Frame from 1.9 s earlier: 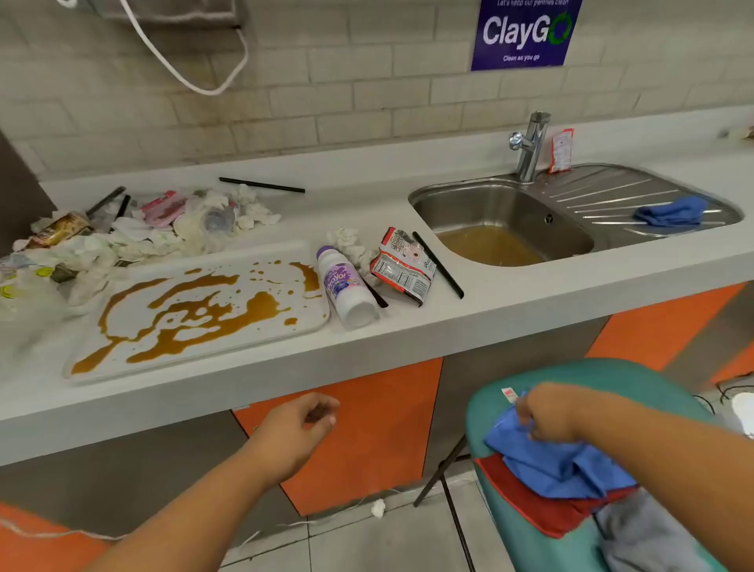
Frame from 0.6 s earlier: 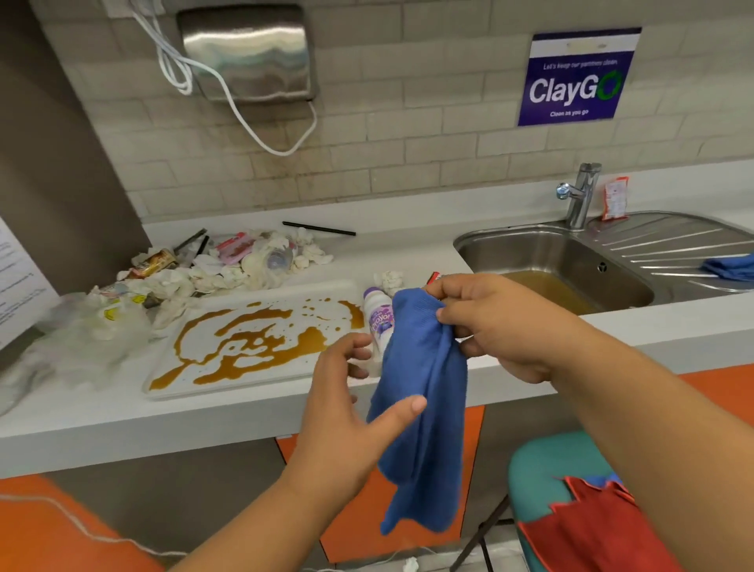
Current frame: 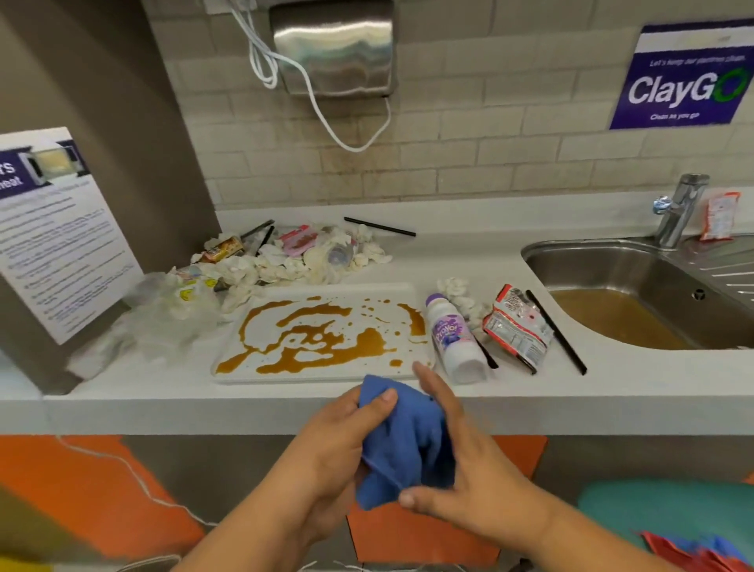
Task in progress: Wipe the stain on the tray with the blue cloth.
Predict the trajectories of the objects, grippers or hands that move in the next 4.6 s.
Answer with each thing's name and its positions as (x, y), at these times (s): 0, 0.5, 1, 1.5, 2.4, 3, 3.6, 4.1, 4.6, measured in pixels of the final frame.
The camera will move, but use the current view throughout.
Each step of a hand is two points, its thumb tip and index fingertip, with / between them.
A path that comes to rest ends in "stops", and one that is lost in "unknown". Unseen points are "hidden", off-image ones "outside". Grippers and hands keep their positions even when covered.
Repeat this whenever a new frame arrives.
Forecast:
blue cloth: (404, 442) (373, 380) (402, 344) (392, 358) (390, 349) (375, 351) (400, 348) (384, 381) (378, 383)
left hand: (397, 394)/(412, 394) (270, 357)/(273, 365) (228, 372)/(218, 326) (227, 369)/(222, 335) stops
right hand: (392, 487)/(418, 364) (360, 332)/(377, 324) (403, 322)/(405, 320) (397, 356)/(398, 364) (400, 346)/(394, 352) (377, 350)/(377, 356) (382, 311)/(383, 306) (382, 346)/(380, 336) (374, 346)/(369, 339)

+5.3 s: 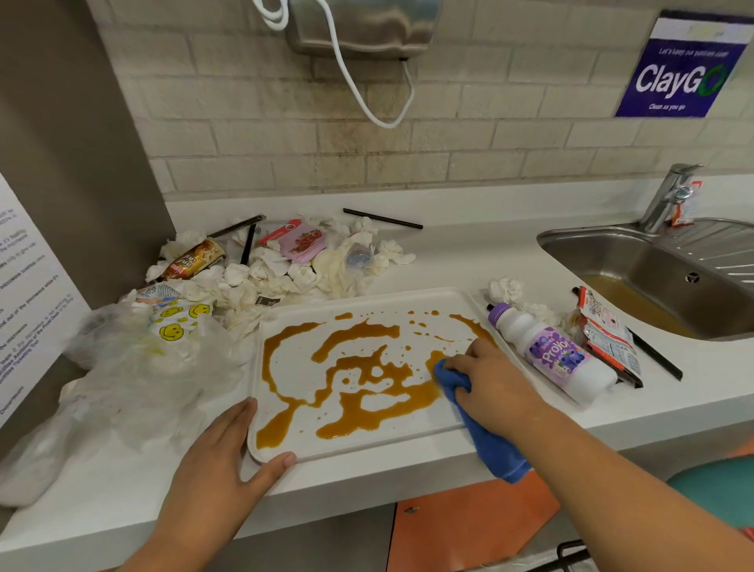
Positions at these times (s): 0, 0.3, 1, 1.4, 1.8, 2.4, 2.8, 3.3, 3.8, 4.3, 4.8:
blue cloth: (479, 427) (475, 428) (478, 437) (461, 437) (473, 437) (473, 442) (504, 420) (472, 432) (457, 443) (453, 443) (469, 447)
right hand: (459, 383)/(444, 373) (449, 384)/(433, 370) (444, 382)/(430, 382) (435, 398)/(416, 399) (445, 390)/(425, 399) (436, 396)/(418, 404) (470, 374)/(451, 382) (451, 405)/(441, 405) (421, 398)/(416, 398) (414, 403)/(408, 403) (427, 404)/(410, 409)

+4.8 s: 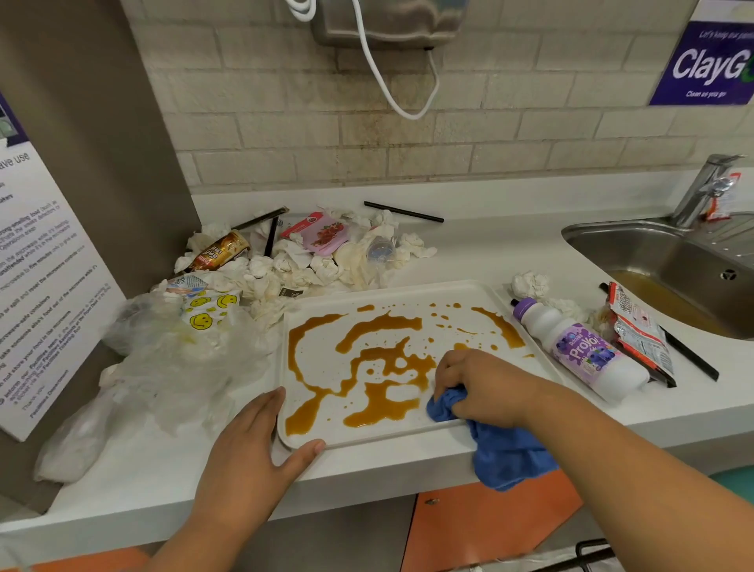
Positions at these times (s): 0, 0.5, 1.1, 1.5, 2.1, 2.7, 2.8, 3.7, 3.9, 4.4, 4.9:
blue cloth: (495, 441) (493, 444) (507, 443) (494, 447) (560, 340) (490, 406) (462, 413) (512, 399) (448, 412) (472, 403) (490, 360)
right hand: (452, 397)/(434, 402) (451, 401)/(427, 410) (495, 397)/(471, 401) (476, 403)/(449, 408) (583, 265)/(563, 254) (475, 397)/(465, 384) (449, 409)/(441, 389) (492, 387)/(493, 387) (438, 406)/(429, 396) (465, 388)/(457, 378) (491, 349)/(499, 343)

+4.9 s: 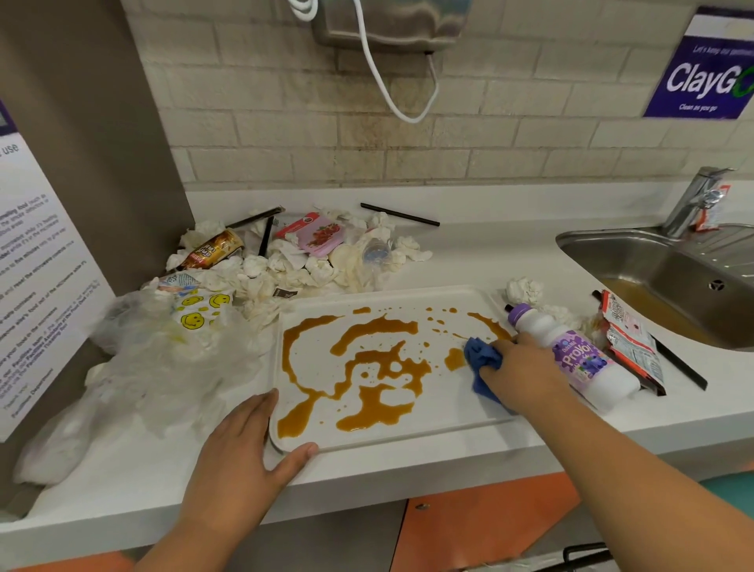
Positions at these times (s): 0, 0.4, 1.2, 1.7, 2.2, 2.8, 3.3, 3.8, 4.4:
blue cloth: (484, 366) (476, 361) (493, 370) (501, 372) (496, 356) (503, 322) (500, 342) (493, 344) (484, 330)
left hand: (313, 441)/(276, 383) (313, 440)/(274, 382) (316, 442)/(276, 388) (273, 388)/(275, 358) stops
right hand: (486, 354)/(493, 348) (479, 362)/(480, 343) (490, 373)/(497, 356) (503, 363)/(494, 340) (491, 361)/(509, 350) (511, 323)/(510, 307) (510, 347)/(509, 335) (505, 332)/(508, 320) (485, 327)/(492, 318)

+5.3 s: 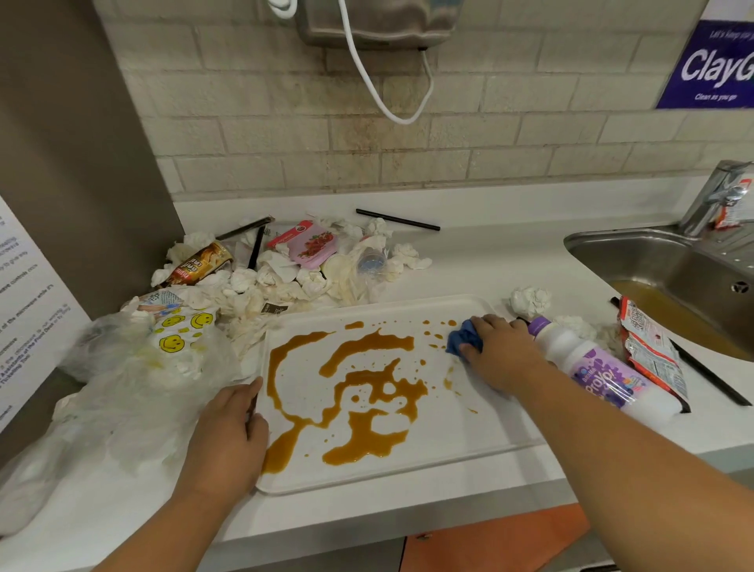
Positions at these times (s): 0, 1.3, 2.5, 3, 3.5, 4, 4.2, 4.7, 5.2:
blue cloth: (467, 340) (464, 389) (488, 400) (471, 400) (480, 381) (463, 351) (466, 339) (468, 346) (449, 333)
right hand: (468, 340)/(474, 319) (486, 389)/(463, 377) (490, 380)/(476, 344) (477, 397)/(451, 377) (491, 387)/(478, 380) (478, 356)/(462, 344) (478, 345)/(460, 336) (467, 330)/(456, 325) (453, 326)/(448, 327)

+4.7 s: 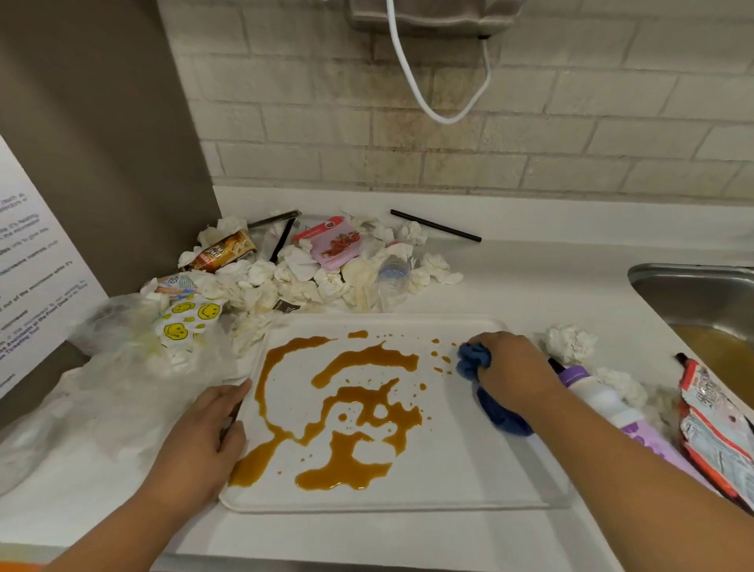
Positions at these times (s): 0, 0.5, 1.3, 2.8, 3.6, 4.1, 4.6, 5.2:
blue cloth: (484, 383) (464, 364) (467, 369) (464, 383) (464, 380) (467, 408) (466, 403) (445, 413)
right hand: (485, 365)/(474, 356) (470, 358)/(465, 357) (468, 354)/(444, 349) (455, 368)/(459, 341) (453, 386)/(448, 369) (456, 421)/(450, 392) (472, 424)/(445, 401) (440, 422)/(417, 410)

